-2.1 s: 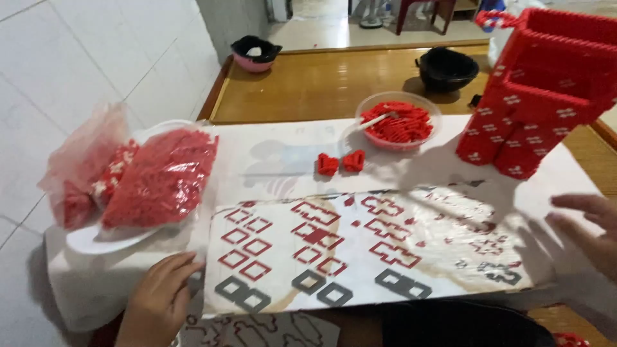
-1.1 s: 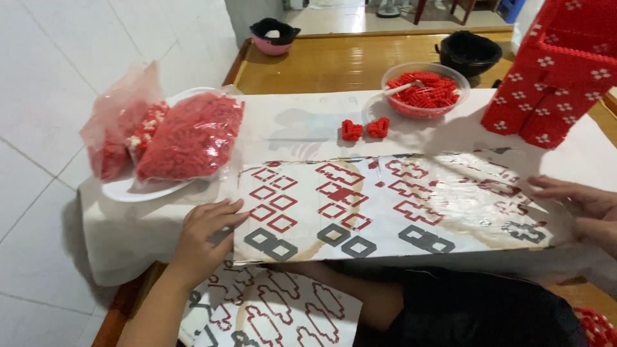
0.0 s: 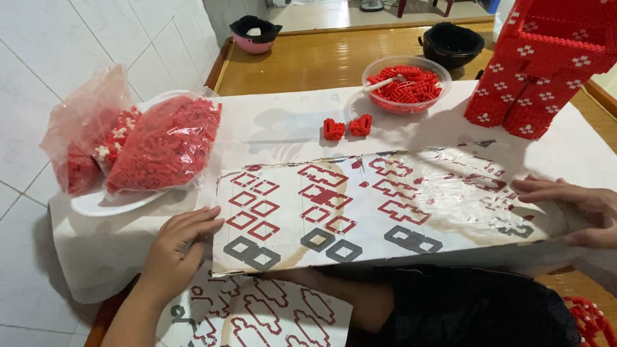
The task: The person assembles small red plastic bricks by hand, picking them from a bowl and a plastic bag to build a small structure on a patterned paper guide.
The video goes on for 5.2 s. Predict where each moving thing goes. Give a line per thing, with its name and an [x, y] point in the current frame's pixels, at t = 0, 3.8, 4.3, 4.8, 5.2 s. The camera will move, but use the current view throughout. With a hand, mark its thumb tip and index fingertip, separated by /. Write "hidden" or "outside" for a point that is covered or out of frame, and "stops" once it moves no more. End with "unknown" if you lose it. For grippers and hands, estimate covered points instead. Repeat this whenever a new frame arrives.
patterned paper instruction sheet: [378, 207] [403, 178] [401, 178] [388, 195] [388, 195]
left hand: [202, 244]/[223, 221] [251, 196]/[248, 176] [250, 196]/[249, 175] [253, 194]/[249, 176] [271, 100]/[275, 91]

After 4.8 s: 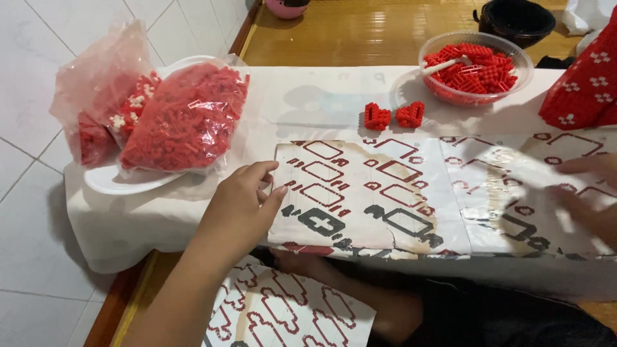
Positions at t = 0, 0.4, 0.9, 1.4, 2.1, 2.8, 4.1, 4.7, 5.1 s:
patterned paper instruction sheet: [448, 196] [448, 196] [448, 196] [448, 196] [448, 196] [448, 196] [452, 215] [508, 225] [487, 227]
hollow red brick assembly: [377, 117] [377, 117] [377, 117] [377, 117] [378, 116] [375, 112] [356, 99] [366, 123] [363, 121]
left hand: [281, 189]/[277, 166] [315, 78]/[319, 67] [347, 80]/[354, 72] [350, 89]/[358, 88] [355, 98]/[361, 98] [362, 99]/[372, 99] [347, 82]/[358, 80] [366, 110]/[372, 107] [369, 106]/[374, 105]
right hand: [553, 185]/[560, 168] [409, 135]/[412, 126] [371, 102]/[373, 95] [371, 135]/[385, 103] [376, 134]/[385, 101] [376, 142]/[385, 101] [425, 205]/[425, 166] [509, 216]/[495, 157] [363, 107]/[381, 124]

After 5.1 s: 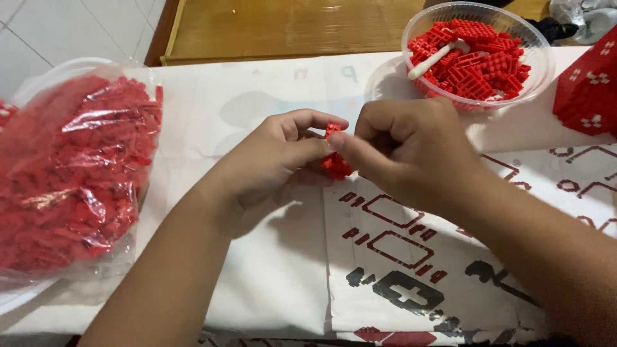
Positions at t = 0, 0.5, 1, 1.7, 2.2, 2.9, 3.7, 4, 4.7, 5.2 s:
hollow red brick assembly: [335, 154] [360, 112] [371, 114] [371, 136] [374, 132] [380, 133] [383, 160] [383, 155] [373, 163] [373, 163]
left hand: [342, 142]/[348, 133] [366, 119]/[359, 82] [374, 101]/[375, 83] [375, 123]/[374, 118] [374, 117]/[375, 113] [372, 114]/[375, 119] [384, 149]/[388, 154] [376, 144]/[379, 148] [378, 112]/[390, 104] [374, 113]/[380, 119]
right hand: [334, 141]/[362, 164] [414, 88]/[415, 103] [433, 66]/[437, 86] [455, 103]/[458, 97] [473, 125]/[487, 126] [489, 66]/[489, 61] [485, 76]/[467, 56] [485, 80]/[483, 70] [401, 126]/[426, 114] [421, 99]/[431, 128]

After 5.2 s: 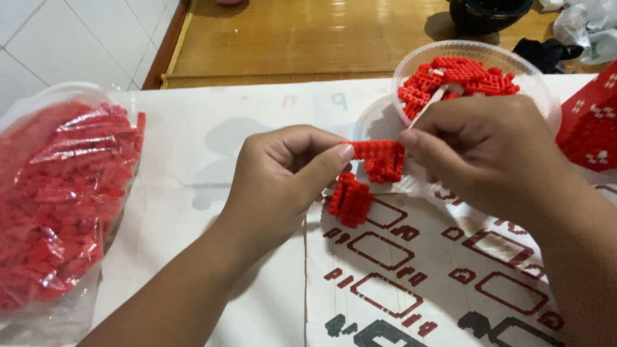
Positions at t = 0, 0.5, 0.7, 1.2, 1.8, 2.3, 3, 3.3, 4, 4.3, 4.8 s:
small red brick strip: [374, 150] [372, 151] [369, 153] [366, 157] [361, 161] [361, 151] [359, 151] [352, 131] [365, 168] [363, 162] [363, 153]
left hand: [351, 151]/[358, 157] [350, 153]/[358, 159] [350, 153]/[358, 161] [350, 148]/[363, 142] [347, 147]/[360, 147] [348, 144]/[356, 138] [345, 143]/[354, 142] [340, 139]/[348, 125] [361, 165]/[373, 160] [356, 165]/[371, 156] [354, 161]/[361, 137]
right hand: [405, 134]/[416, 165] [401, 155]/[392, 160] [394, 155]/[390, 168] [379, 157]/[369, 162] [376, 164]/[369, 169] [377, 151]/[369, 162] [374, 152]/[367, 163] [369, 147]/[364, 157] [374, 153]/[361, 153] [376, 147]/[374, 151] [386, 140]/[382, 142]

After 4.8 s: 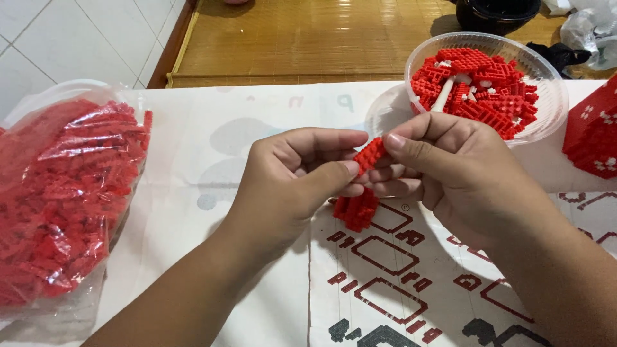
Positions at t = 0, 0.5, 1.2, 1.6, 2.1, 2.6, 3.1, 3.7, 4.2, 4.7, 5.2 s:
small red brick strip: [368, 155] [364, 148] [367, 157] [365, 158] [367, 157] [376, 146] [379, 135] [369, 152] [369, 151] [363, 158] [357, 161]
tiny red brick: hidden hidden hidden hidden hidden [338, 154] [345, 171] hidden hidden hidden hidden
left hand: [360, 164]/[367, 140] [355, 161]/[355, 136] [356, 162]/[363, 150] [350, 166]/[362, 153] [352, 162]/[360, 152] [335, 158]/[342, 162] [334, 133]/[345, 125] [367, 160]/[369, 151] [352, 140]/[360, 138] [354, 164]/[365, 158] [344, 176]/[366, 168]
right hand: [391, 143]/[388, 145] [383, 153]/[375, 133] [372, 169]/[366, 153] [368, 169]/[363, 154] [370, 169]/[366, 151] [384, 151]/[381, 133] [389, 139]/[382, 125] [382, 157]/[374, 154] [379, 165]/[371, 151] [376, 161]/[366, 149] [370, 162]/[365, 163]

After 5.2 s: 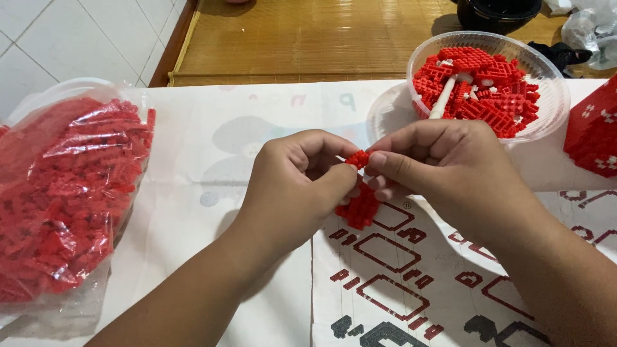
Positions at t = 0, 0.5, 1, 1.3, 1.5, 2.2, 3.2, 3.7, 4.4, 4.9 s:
small red brick strip: [359, 159] [359, 169] [358, 150] [356, 162] [357, 160] [354, 163] [366, 155] [374, 170] [394, 194] [398, 229]
left hand: [346, 173]/[369, 166] [348, 171]/[364, 175] [354, 155]/[352, 155] [360, 145]/[363, 155] [360, 143]/[365, 154] [350, 138]/[361, 145] [338, 134]/[371, 133] [351, 160]/[377, 151] [375, 215]/[390, 173] [376, 269]/[382, 211]
right hand: [372, 160]/[367, 161] [366, 170]/[366, 190] [363, 174]/[359, 170] [360, 176]/[361, 194] [358, 176]/[369, 208] [363, 173]/[369, 209] [376, 174]/[383, 211] [391, 190]/[387, 225] [454, 195]/[395, 237] [445, 229]/[412, 274]

